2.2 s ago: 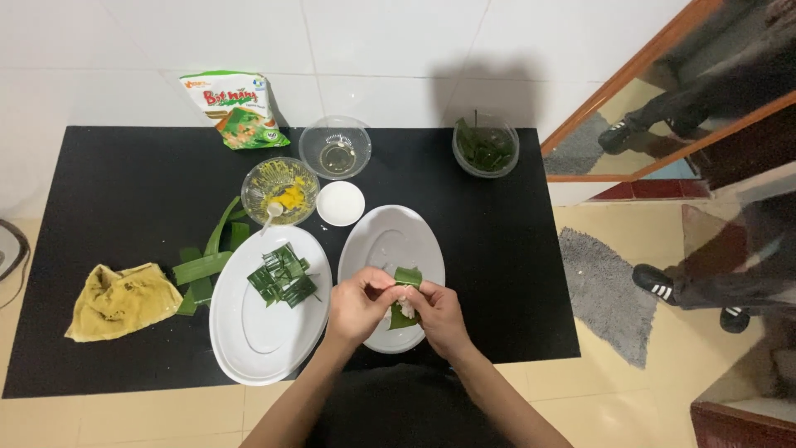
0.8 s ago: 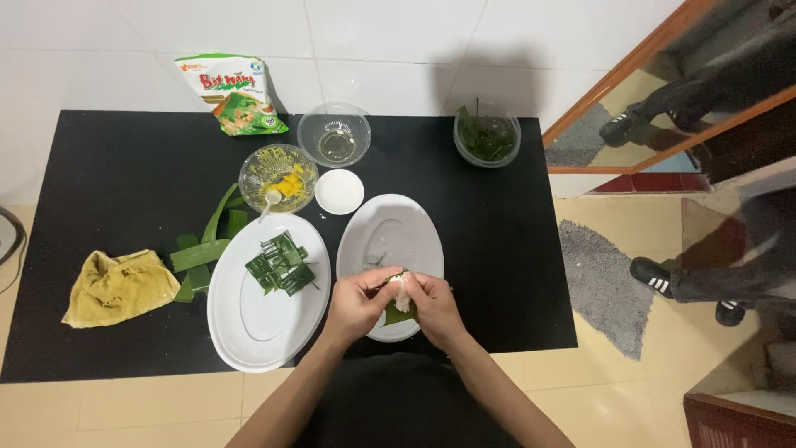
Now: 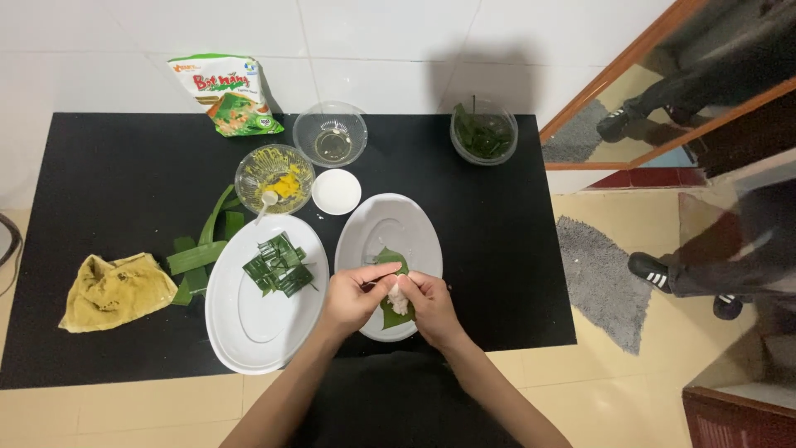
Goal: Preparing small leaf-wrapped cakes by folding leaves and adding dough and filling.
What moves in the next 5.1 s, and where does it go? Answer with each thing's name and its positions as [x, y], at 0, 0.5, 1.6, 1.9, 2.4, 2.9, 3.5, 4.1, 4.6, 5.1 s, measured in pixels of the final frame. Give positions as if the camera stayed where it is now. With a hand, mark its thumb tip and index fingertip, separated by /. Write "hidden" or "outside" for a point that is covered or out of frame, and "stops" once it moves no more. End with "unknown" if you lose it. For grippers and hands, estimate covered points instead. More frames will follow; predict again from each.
left hand: [391, 276]/[396, 261] [396, 280]/[400, 258] [393, 293]/[399, 262] [395, 295]/[395, 259] [396, 293]/[401, 255] [398, 300]/[401, 259] [394, 294]/[403, 260] [393, 297]/[400, 265] [382, 276]/[398, 271] [388, 279]/[392, 272]
right hand: [400, 276]/[398, 294] [403, 281]/[394, 284] [395, 283]/[389, 266] [386, 292]/[380, 262] [394, 297]/[387, 264] [393, 300]/[387, 265] [390, 304]/[388, 265] [388, 300]/[386, 274] [401, 286]/[392, 280] [402, 288]/[394, 285]

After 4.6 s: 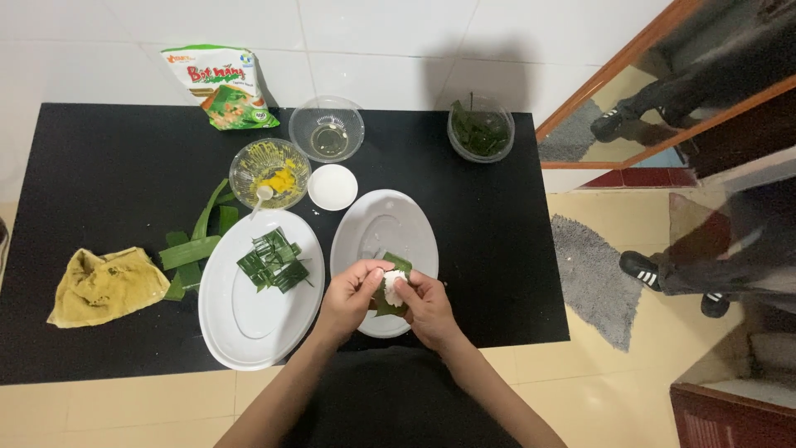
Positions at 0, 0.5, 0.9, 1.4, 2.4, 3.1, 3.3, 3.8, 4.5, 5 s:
green leaf strip with white dough: [393, 285] [394, 286] [392, 288] [392, 288] [393, 289] [396, 289] [395, 288] [396, 288] [415, 284] [415, 284]
left hand: [380, 272]/[396, 267] [386, 275]/[390, 268] [384, 274]/[382, 271] [389, 278]/[384, 274] [389, 280]/[380, 282] [389, 282]/[387, 279] [387, 282]/[384, 276] [396, 289]/[390, 279] [367, 275]/[366, 267] [362, 301]/[364, 304]
right hand: [398, 282]/[389, 276] [399, 285]/[391, 282] [398, 290]/[391, 284] [396, 289]/[390, 285] [393, 288]/[387, 289] [391, 291]/[388, 286] [386, 292]/[384, 285] [389, 292]/[385, 281] [414, 273]/[405, 272] [412, 279]/[409, 269]

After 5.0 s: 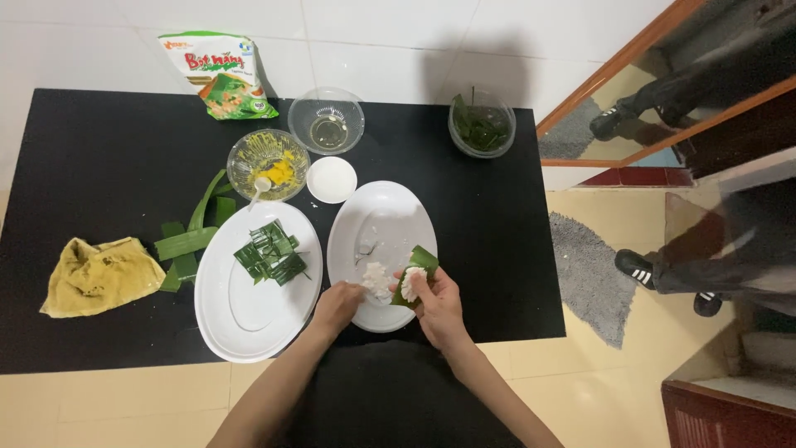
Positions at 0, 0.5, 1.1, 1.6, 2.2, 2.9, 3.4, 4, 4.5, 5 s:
green leaf strip with white dough: [414, 279] [412, 278] [411, 283] [407, 285] [397, 284] [396, 287] stops
left hand: [359, 296]/[361, 298] [356, 291]/[357, 300] [358, 289]/[359, 284] [377, 269]/[372, 261] [396, 278]/[389, 264] [397, 283]/[404, 273] [392, 278]/[401, 272] [388, 281]/[395, 287] [390, 281]/[391, 294] [387, 280]/[384, 298]
right hand: [411, 274]/[408, 264] [401, 285]/[406, 264] [409, 275]/[403, 270] [397, 279]/[396, 271] [387, 286]/[390, 265] [383, 294]/[390, 264] [384, 288]/[393, 259] stops

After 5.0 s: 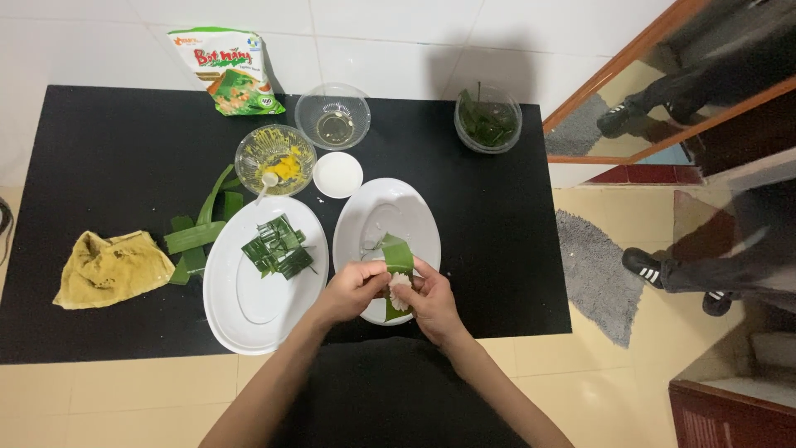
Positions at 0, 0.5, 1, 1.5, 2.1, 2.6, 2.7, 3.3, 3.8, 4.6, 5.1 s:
left hand: [393, 273]/[391, 290] [395, 275]/[406, 275] [388, 274]/[405, 282] [388, 274]/[400, 261] [397, 278]/[401, 278] [390, 277]/[397, 279] [388, 277]/[396, 279] [383, 275]/[400, 271] [390, 280]/[394, 282] [391, 280]/[382, 297] [389, 275]/[368, 297]
right hand: [389, 286]/[399, 251] [390, 287]/[400, 253] [389, 290]/[399, 254] [390, 285]/[399, 252] [387, 288]/[396, 256] [387, 289]/[395, 256] [386, 290]/[395, 257] [389, 289]/[395, 259] [385, 291]/[392, 258] [386, 288]/[386, 261] [384, 290]/[382, 263]

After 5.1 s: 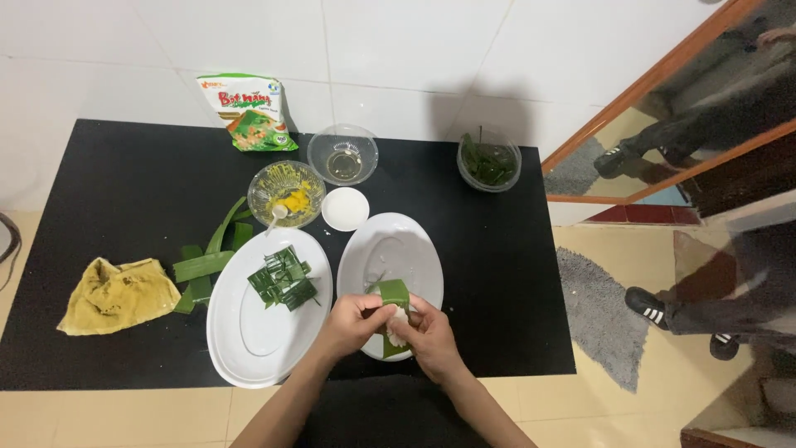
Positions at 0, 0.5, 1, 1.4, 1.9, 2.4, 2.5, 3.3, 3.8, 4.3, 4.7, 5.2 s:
green leaf strip with white dough: [396, 319] [393, 316] [393, 314] [383, 324] [385, 325] [391, 316] [391, 319] [396, 315] [392, 306] [387, 276] [407, 275] [415, 274]
white plastic spoon: [275, 220] [275, 220] [275, 220] [275, 220] [266, 220] [258, 211] [260, 207] [262, 208] [265, 192] [350, 250] [364, 263] [372, 267]
left hand: [394, 306]/[372, 328] [394, 308]/[386, 324] [389, 307]/[382, 326] [382, 317]/[389, 314] [276, 236]/[253, 236] [245, 219]/[250, 212] [241, 217]/[246, 214] [246, 220]/[250, 219] [232, 210]/[237, 205] [301, 252]/[312, 244] [309, 269]/[327, 266] [316, 279]/[338, 274]
right hand: [388, 321]/[387, 294] [388, 327]/[392, 296] [389, 323]/[388, 301] [385, 322]/[378, 309] [395, 312]/[388, 313] [399, 312]/[392, 305] [403, 307]/[396, 300] [420, 296]/[401, 293] [409, 301]/[401, 292] [416, 259]/[399, 247] [437, 270]/[428, 253] [444, 271]/[441, 249]

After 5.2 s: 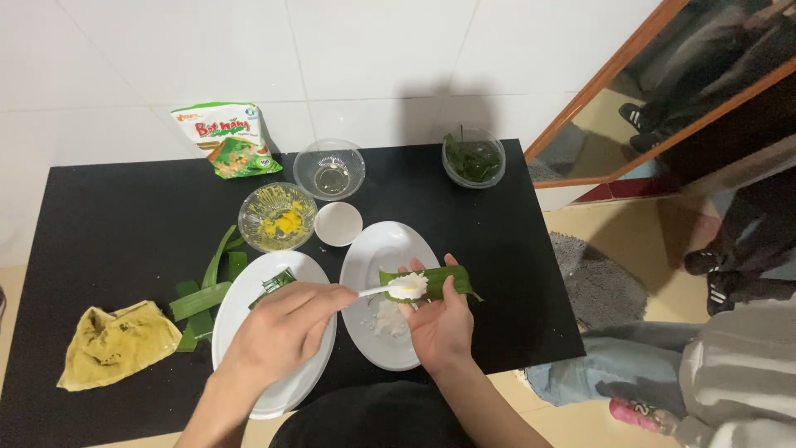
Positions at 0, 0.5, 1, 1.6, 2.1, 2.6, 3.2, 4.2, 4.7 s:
green leaf strip with white dough: [423, 285] [411, 287] [385, 287] [400, 288] [375, 328] [391, 315] [402, 293] [408, 293] [402, 298]
white plastic spoon: [386, 289] [353, 293] [320, 308] [255, 237] [269, 241] stops
left hand: [329, 307]/[350, 298] [309, 317]/[327, 305] [282, 332]/[305, 320] [240, 253]/[237, 247] [379, 281]/[393, 284] [388, 294]/[389, 302] [373, 321]/[377, 322] [354, 312]/[375, 315] [399, 303]/[404, 297]
right hand: [451, 279]/[446, 257] [439, 279]/[436, 254] [411, 274]/[408, 252] [438, 270]/[411, 257] [409, 282]/[360, 294] [423, 273]/[370, 285] [409, 279]/[385, 277] [429, 274]/[418, 266] [414, 287]/[408, 272]

